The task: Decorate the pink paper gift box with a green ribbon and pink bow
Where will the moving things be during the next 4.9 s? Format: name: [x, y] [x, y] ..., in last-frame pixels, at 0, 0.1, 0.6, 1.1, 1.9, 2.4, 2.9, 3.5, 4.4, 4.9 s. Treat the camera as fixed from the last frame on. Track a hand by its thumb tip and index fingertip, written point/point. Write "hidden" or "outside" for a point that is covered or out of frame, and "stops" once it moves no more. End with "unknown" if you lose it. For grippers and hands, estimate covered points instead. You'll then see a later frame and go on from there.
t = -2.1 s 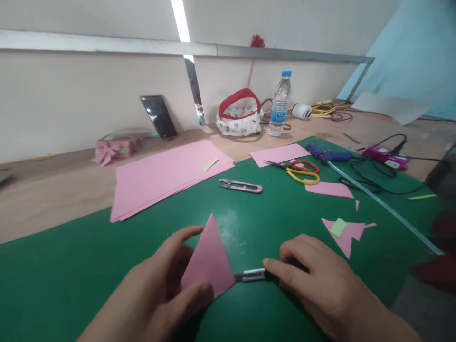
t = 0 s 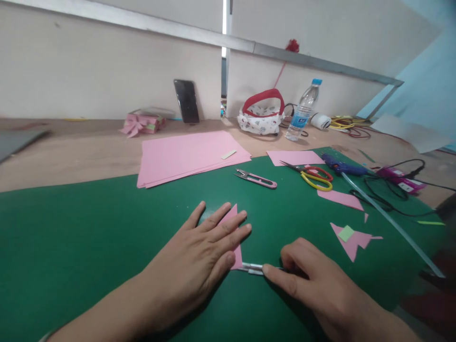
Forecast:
metal craft knife: [259, 270] [253, 267] [258, 260] [263, 251] [262, 258] [240, 271] [236, 274] [238, 278] [296, 203] [307, 194]
folded pink paper triangle: [232, 239] [232, 239] [231, 238] [232, 233] [231, 235] [230, 236] [225, 246] [223, 245] [226, 246] [219, 256]
left hand: [235, 260]/[254, 230] [236, 258]/[253, 229] [237, 249]/[245, 216] [224, 272]/[250, 248] [224, 275]/[248, 250] [223, 273]/[249, 249] [209, 272]/[240, 251] [200, 306]/[229, 263] [203, 273]/[229, 270] [197, 298]/[183, 290]
right hand: [270, 278]/[276, 282] [268, 281]/[268, 278] [276, 272]/[272, 268] [283, 259]/[272, 256] [289, 262]/[263, 260] [265, 280]/[244, 277] [261, 283]/[238, 277] [266, 281]/[241, 279] [296, 215]/[278, 200] [220, 221]/[211, 234]

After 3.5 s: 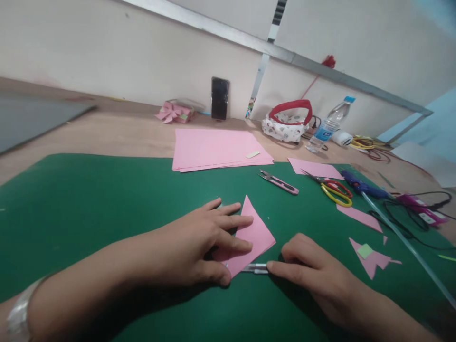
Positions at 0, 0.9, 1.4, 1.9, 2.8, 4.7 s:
metal craft knife: [262, 269] [327, 210] [336, 203] stops
folded pink paper triangle: [252, 236] [255, 237] [249, 245] [269, 229] [231, 187] [231, 224]
left hand: [231, 285]/[257, 253] [235, 257]/[256, 260] [230, 277]/[218, 267] [244, 205]/[238, 233] [227, 186]/[228, 197] [239, 222]/[242, 215]
right hand: [290, 277]/[266, 270] [326, 221]/[309, 204] [250, 214]/[240, 224] [285, 183]/[279, 189] [251, 214]/[251, 214] [257, 195]/[247, 188]

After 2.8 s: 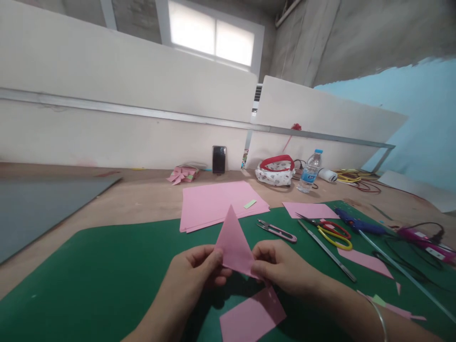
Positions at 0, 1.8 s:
folded pink paper triangle: [234, 245] [236, 285]
left hand: [230, 246]/[232, 256] [243, 282]/[246, 273]
right hand: [254, 272]/[254, 271] [256, 251]/[247, 244]

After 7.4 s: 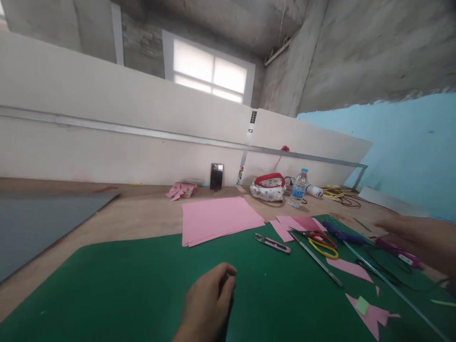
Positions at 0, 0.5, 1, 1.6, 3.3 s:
large pink paper sheet: [219, 219] [219, 219] [219, 218] [216, 218] [222, 287]

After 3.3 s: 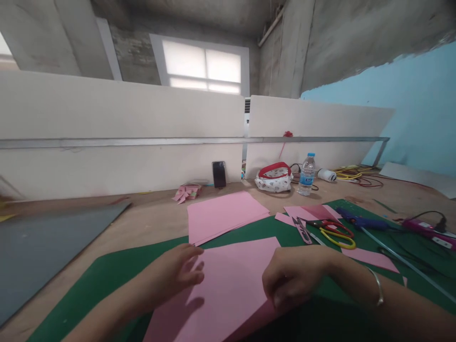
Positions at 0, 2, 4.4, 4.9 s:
large pink paper sheet: [224, 290] [225, 246] [237, 274] [241, 282]
left hand: [198, 276]/[204, 261] [205, 252]/[204, 243] [213, 247]/[214, 257] [215, 251]/[215, 249]
right hand: [278, 309]/[275, 309] [264, 245]/[253, 225] [260, 238]/[259, 239] [262, 244]/[257, 237]

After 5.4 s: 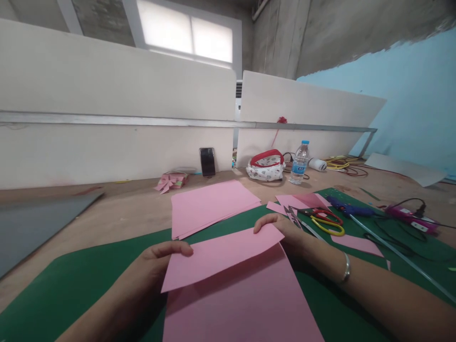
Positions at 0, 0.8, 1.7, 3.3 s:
large pink paper sheet: [234, 290] [234, 293] [240, 295] [243, 303]
left hand: [196, 256]/[191, 254] [182, 262]/[190, 257] [203, 257]/[201, 243] [200, 257]/[197, 268]

